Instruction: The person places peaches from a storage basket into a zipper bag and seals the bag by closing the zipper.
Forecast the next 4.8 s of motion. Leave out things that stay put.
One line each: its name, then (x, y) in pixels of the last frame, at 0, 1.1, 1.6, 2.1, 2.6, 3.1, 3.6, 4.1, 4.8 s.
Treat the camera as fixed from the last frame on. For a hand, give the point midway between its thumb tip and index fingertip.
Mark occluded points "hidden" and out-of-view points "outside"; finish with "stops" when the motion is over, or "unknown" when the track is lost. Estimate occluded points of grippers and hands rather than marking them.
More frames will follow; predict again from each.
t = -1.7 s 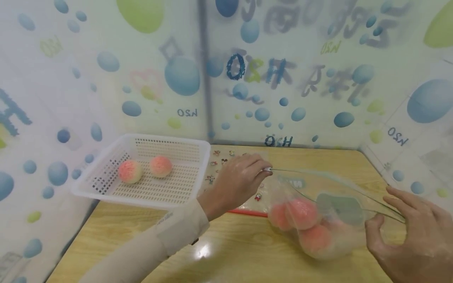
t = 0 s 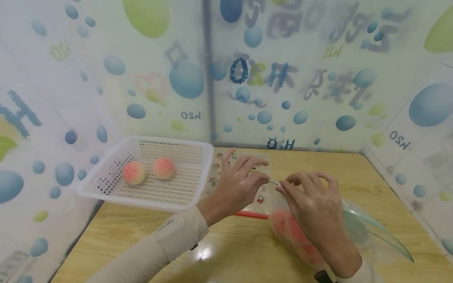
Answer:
clear zipper bag with green print, filled with peaches: (347, 234) (302, 238) (301, 238) (300, 234) (299, 234) (298, 232) (297, 228) stops
left hand: (263, 181) (262, 182) (264, 184) (257, 183) (268, 188) (263, 186) (263, 184) (273, 184) (276, 186)
right hand: (277, 186) (280, 192) (281, 190) (284, 193) (285, 195) (287, 195) (291, 193) (296, 189) (300, 192)

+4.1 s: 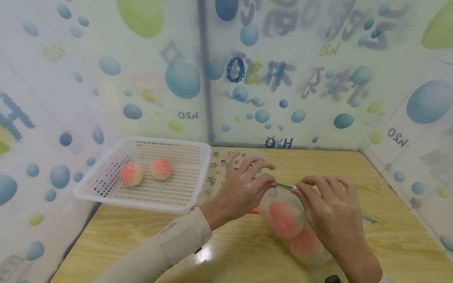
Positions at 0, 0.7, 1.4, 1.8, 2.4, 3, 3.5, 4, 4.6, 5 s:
clear zipper bag with green print, filled with peaches: (294, 226) (295, 226) (296, 228) (294, 229) (296, 227) (292, 226) (291, 225) (292, 228) (278, 234) (287, 232)
left hand: (271, 184) (273, 186) (276, 191) (274, 194) (268, 191) (260, 190) (256, 188) unknown
right hand: (293, 189) (297, 192) (298, 199) (298, 200) (305, 203) (303, 204) (306, 207) (308, 217) (278, 230) (256, 251)

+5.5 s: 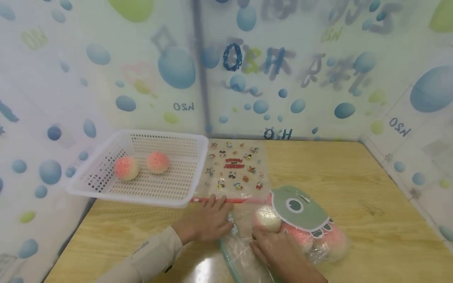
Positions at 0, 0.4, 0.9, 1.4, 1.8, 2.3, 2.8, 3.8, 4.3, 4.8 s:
clear zipper bag with green print, filled with peaches: (287, 226) (297, 219) (312, 214) (313, 212) (312, 211) (317, 202) (318, 199) (316, 180) (312, 169) (311, 167)
left hand: (229, 213) (228, 217) (226, 222) stops
right hand: (249, 241) (264, 229) (288, 231) (286, 227) (295, 228) (307, 215) (305, 203) (305, 188) (300, 175) (299, 174)

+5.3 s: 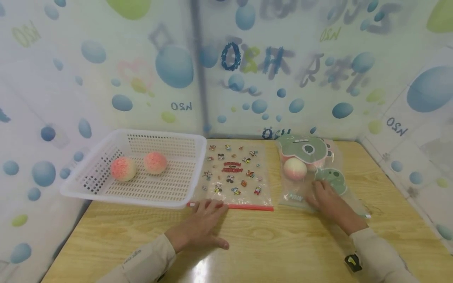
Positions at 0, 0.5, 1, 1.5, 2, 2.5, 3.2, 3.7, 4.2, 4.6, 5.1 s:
clear cartoon-print bag with red zipper: (231, 172) (231, 172) (236, 177) (235, 177) (235, 177) (234, 177) (236, 181) (242, 179) (242, 175) (244, 179) (244, 180)
left hand: (225, 225) (226, 225) (228, 224) (217, 214) (212, 214) (215, 209) (219, 202) (219, 202) (223, 197) stops
right hand: (307, 191) (307, 193) (301, 188) (259, 211) (256, 211) (255, 205) (255, 200) (265, 197) (262, 198) (264, 194) (261, 201)

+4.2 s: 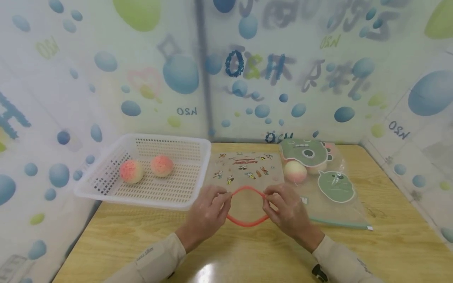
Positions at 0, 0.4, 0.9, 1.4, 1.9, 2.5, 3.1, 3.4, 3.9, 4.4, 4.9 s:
left hand: (226, 197) (226, 200) (226, 197) (224, 194) (224, 191) (216, 184) (222, 187) (212, 184) (185, 170) (173, 166) (163, 166)
right hand: (264, 199) (266, 195) (264, 202) (268, 197) (271, 193) (267, 192) (265, 190) (261, 191) (258, 192) (260, 193) (263, 195)

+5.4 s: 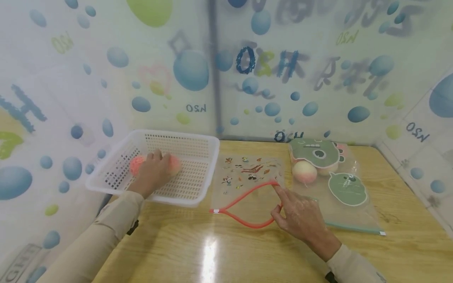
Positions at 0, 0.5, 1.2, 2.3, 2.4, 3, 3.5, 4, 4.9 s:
pink and yellow peach: (172, 165) (170, 167) (172, 170) (189, 167) (192, 168) (207, 177) (223, 191) (236, 209) (246, 226)
left hand: (166, 163) (165, 167) (168, 171) (186, 169) (189, 170) (201, 180) (217, 195) (230, 214) (241, 228)
right hand: (273, 196) (272, 198) (268, 203) stops

